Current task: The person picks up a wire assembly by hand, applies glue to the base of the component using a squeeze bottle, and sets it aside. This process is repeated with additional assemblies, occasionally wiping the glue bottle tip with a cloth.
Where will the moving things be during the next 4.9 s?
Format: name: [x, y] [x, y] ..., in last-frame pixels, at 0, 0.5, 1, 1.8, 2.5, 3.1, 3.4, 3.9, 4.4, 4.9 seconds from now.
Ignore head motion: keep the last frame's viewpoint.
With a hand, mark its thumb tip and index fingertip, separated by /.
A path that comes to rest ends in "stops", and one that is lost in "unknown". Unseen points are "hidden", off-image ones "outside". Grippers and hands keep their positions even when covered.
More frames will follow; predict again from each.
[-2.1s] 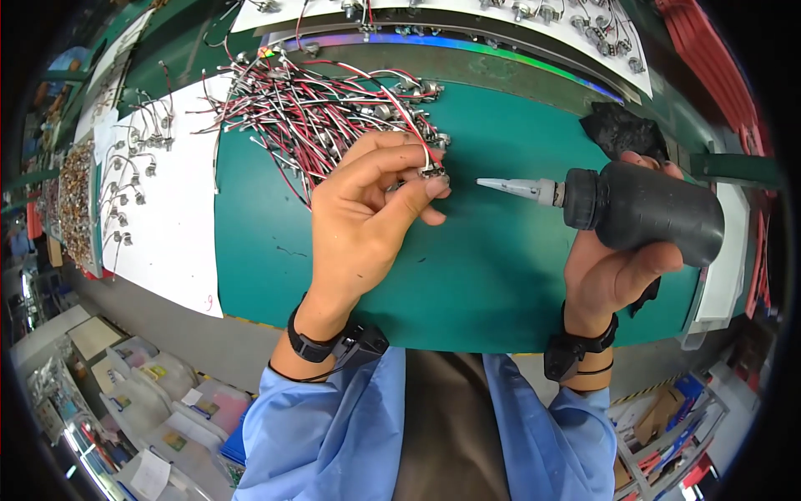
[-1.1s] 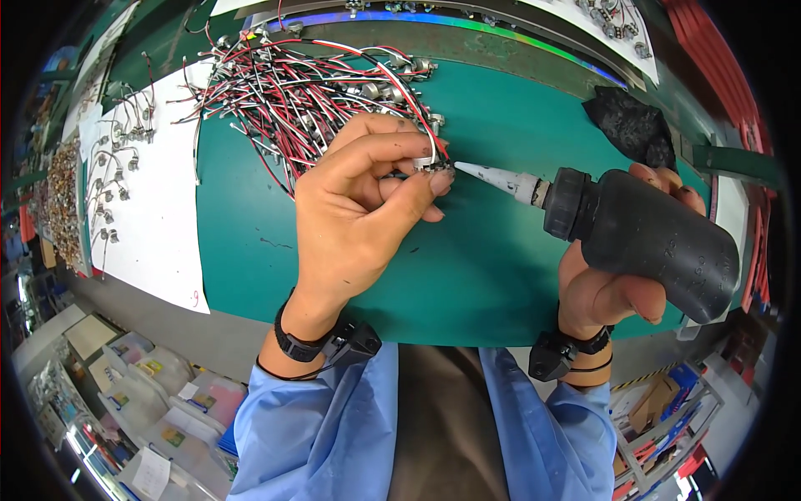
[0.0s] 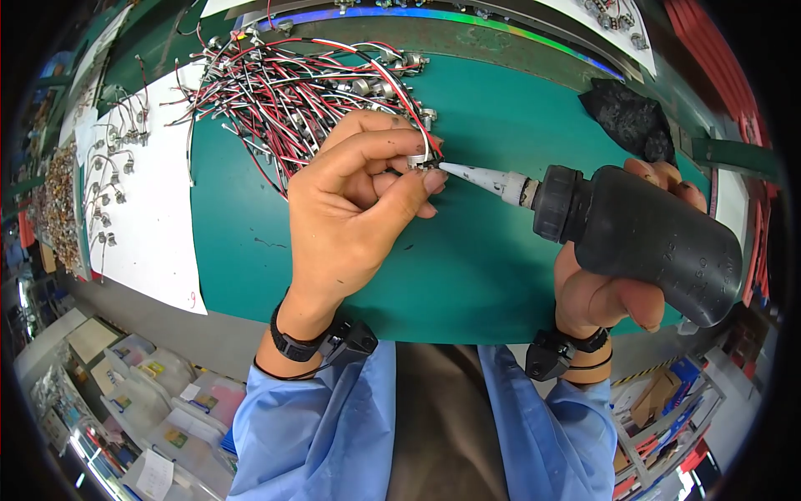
black squeeze glue bottle: [632, 232] [629, 234] [625, 236] [628, 230] [623, 162] [622, 114] [621, 112] [611, 112] [616, 106] [634, 118]
metal component with red, white and black wires: [423, 160] [424, 163] [423, 162] [424, 161] [425, 160] [336, 123] [80, 217] [115, 256] stops
left hand: [425, 178]/[427, 147] [421, 178]/[430, 147] [422, 177]/[429, 147] [426, 178]/[428, 146] [422, 176]/[429, 143] [327, 145]/[313, 105] [82, 232]/[73, 220] [116, 254]/[114, 255] [122, 252]/[110, 250] [345, 228]/[320, 208]

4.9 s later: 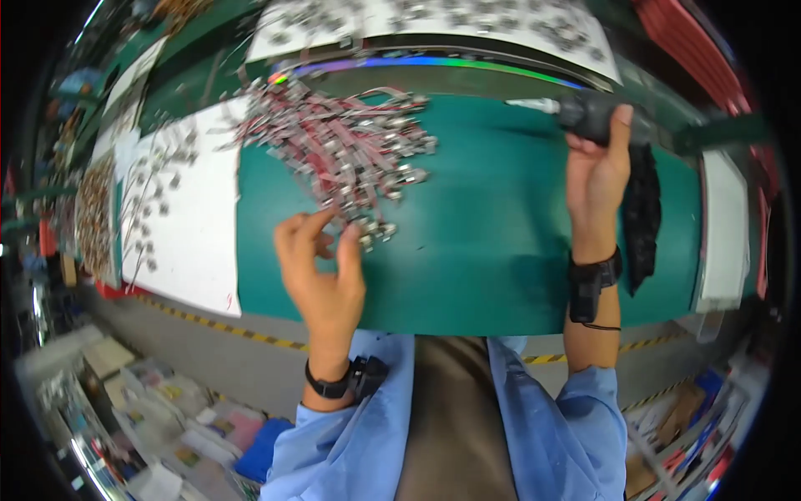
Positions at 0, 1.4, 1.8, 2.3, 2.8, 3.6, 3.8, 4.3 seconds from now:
black squeeze glue bottle: [596, 118] [594, 135] [620, 156] [673, 175] [548, 122] [562, 127] stops
black cloth: [642, 207] [580, 164] [568, 165] [612, 196] stops
metal component with red, white and black wires: hidden hidden hidden hidden [356, 228] [365, 252] [344, 259] [269, 234]
left hand: [366, 228]/[347, 212] [521, 147]/[527, 146] [533, 152]/[531, 148] [515, 201]/[501, 168] [359, 236]/[340, 233] [365, 259]/[354, 261] [338, 260]/[338, 263] [246, 225]/[263, 218]
right hand: [636, 114]/[617, 109] [613, 126]/[592, 130] [616, 163]/[626, 132] [691, 178]/[686, 150] [596, 114]/[566, 105] [605, 119]/[578, 113] [610, 120]/[583, 114] [603, 117]/[578, 110]

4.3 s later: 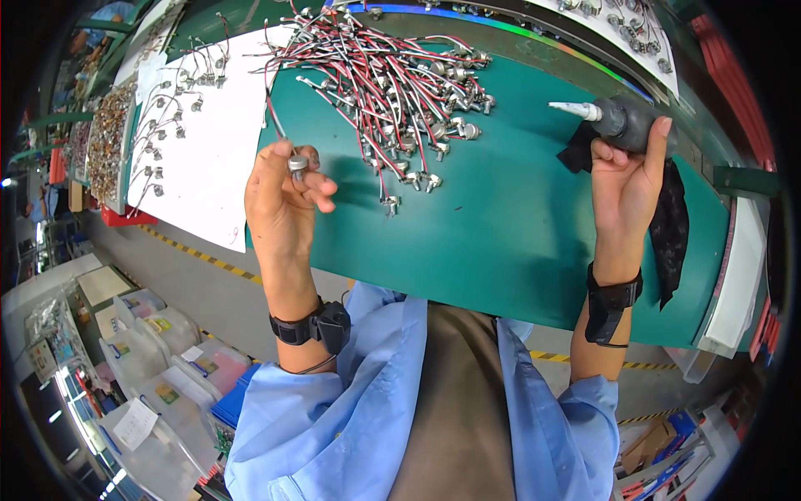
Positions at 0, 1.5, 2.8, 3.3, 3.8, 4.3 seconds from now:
black squeeze glue bottle: [626, 124] [629, 199] [622, 202] [614, 212] stops
metal component with red, white and black wires: [298, 164] [477, 133] stops
left hand: [273, 150]/[293, 146] [471, 145]/[474, 123] [470, 149]/[476, 123] unknown
right hand: [669, 128]/[646, 114] [628, 311]/[675, 165] [602, 310]/[677, 176] [556, 300]/[683, 199] [554, 300]/[680, 193] [553, 301]/[682, 190]

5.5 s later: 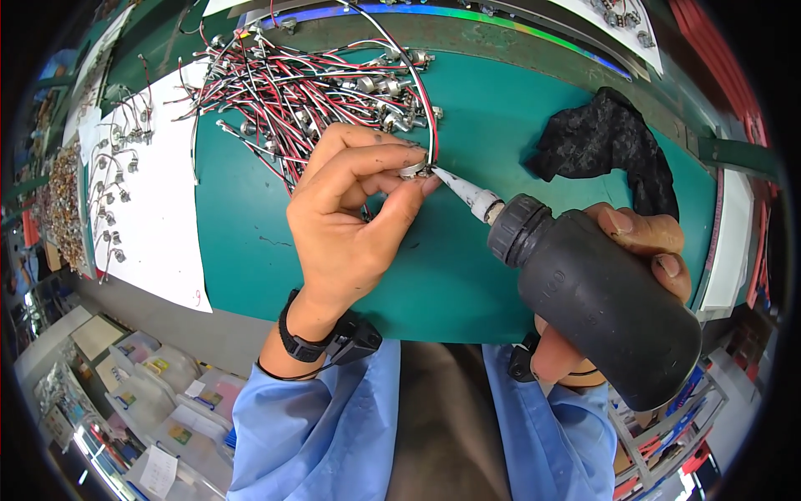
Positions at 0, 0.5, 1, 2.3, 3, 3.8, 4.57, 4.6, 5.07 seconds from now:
black squeeze glue bottle: [591, 288] [602, 282] [601, 286] [611, 277] [659, 137] [647, 132] [649, 134] [649, 134] [653, 144]
metal component with red, white and black wires: [418, 170] [419, 172] [419, 172] [423, 172] [400, 159] [136, 196] stops
metal component with red, white and black wires: hidden hidden hidden hidden hidden hidden [175, 259] [162, 256] [30, 349]
left hand: [415, 186]/[416, 156] [415, 188]/[416, 157] [418, 188]/[415, 157] [421, 185]/[419, 155] [373, 179]/[380, 140] [139, 192]/[127, 192] [212, 253]/[207, 230] [186, 248]/[184, 221] unknown
right hand: [520, 389]/[691, 259] [536, 373]/[695, 263] [531, 379]/[693, 255] [568, 397]/[698, 242] [697, 163]/[679, 134] [685, 143]/[662, 121] [700, 157]/[673, 128] [700, 158]/[673, 129] [697, 169]/[666, 124]

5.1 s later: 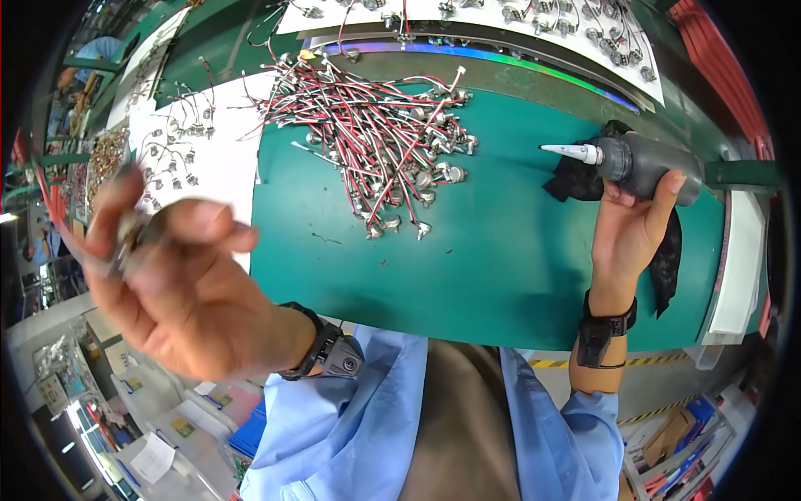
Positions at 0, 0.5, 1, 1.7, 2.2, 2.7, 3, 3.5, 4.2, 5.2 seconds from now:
black squeeze glue bottle: [645, 165] [642, 204] [623, 236] [612, 241] [613, 247] [612, 245] [613, 246] [631, 205] [645, 165] [641, 159]
metal component with red, white and black wires: [131, 238] [453, 169] [465, 179] [467, 181] [466, 181] [467, 182] [467, 181] [468, 183] [452, 171] [198, 161]
left hand: [149, 270]/[127, 182] [445, 177]/[445, 156] [456, 190]/[460, 167] [462, 193]/[466, 170] [460, 192]/[464, 170] [460, 194]/[464, 171] [460, 194]/[464, 171] [461, 195]/[463, 171] [449, 184]/[454, 158] [206, 161]/[197, 157]
right hand: [682, 182]/[656, 147] [682, 250]/[665, 161] [625, 341]/[662, 200] [600, 352]/[666, 208] [592, 346]/[667, 220] stops

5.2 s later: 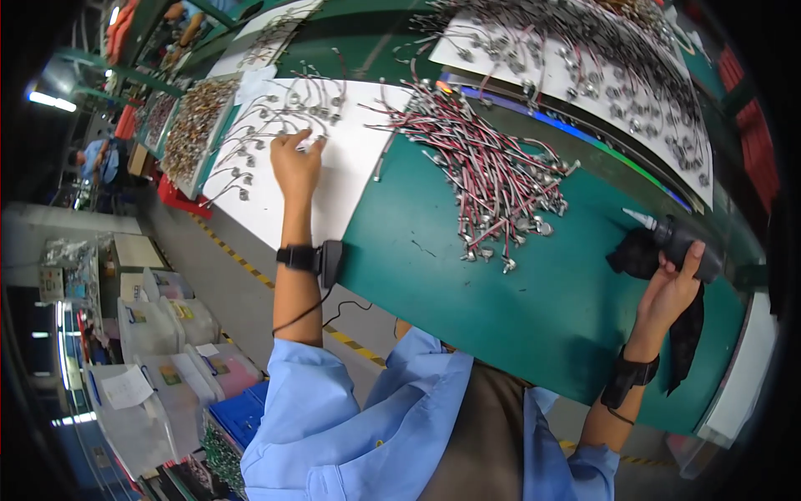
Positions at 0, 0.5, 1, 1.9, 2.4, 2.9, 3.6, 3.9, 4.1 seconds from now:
black squeeze glue bottle: [683, 245] [683, 237] [683, 241] [677, 294] [667, 303] stops
metal component with red, white and black wires: hidden [465, 249] [462, 245] [567, 223] [570, 235] stops
left hand: [318, 141]/[310, 134] [474, 263]/[467, 244] [478, 253]/[461, 238] [563, 231]/[568, 213] [564, 240]/[572, 221] [562, 243]/[574, 228] stops
right hand: [702, 246]/[690, 241] [706, 242]/[694, 234] [707, 250]/[693, 239] [681, 328]/[704, 261] [649, 390]/[705, 280] [642, 390]/[703, 286] [639, 393]/[708, 290] [635, 386]/[706, 284] [628, 376]/[704, 287]

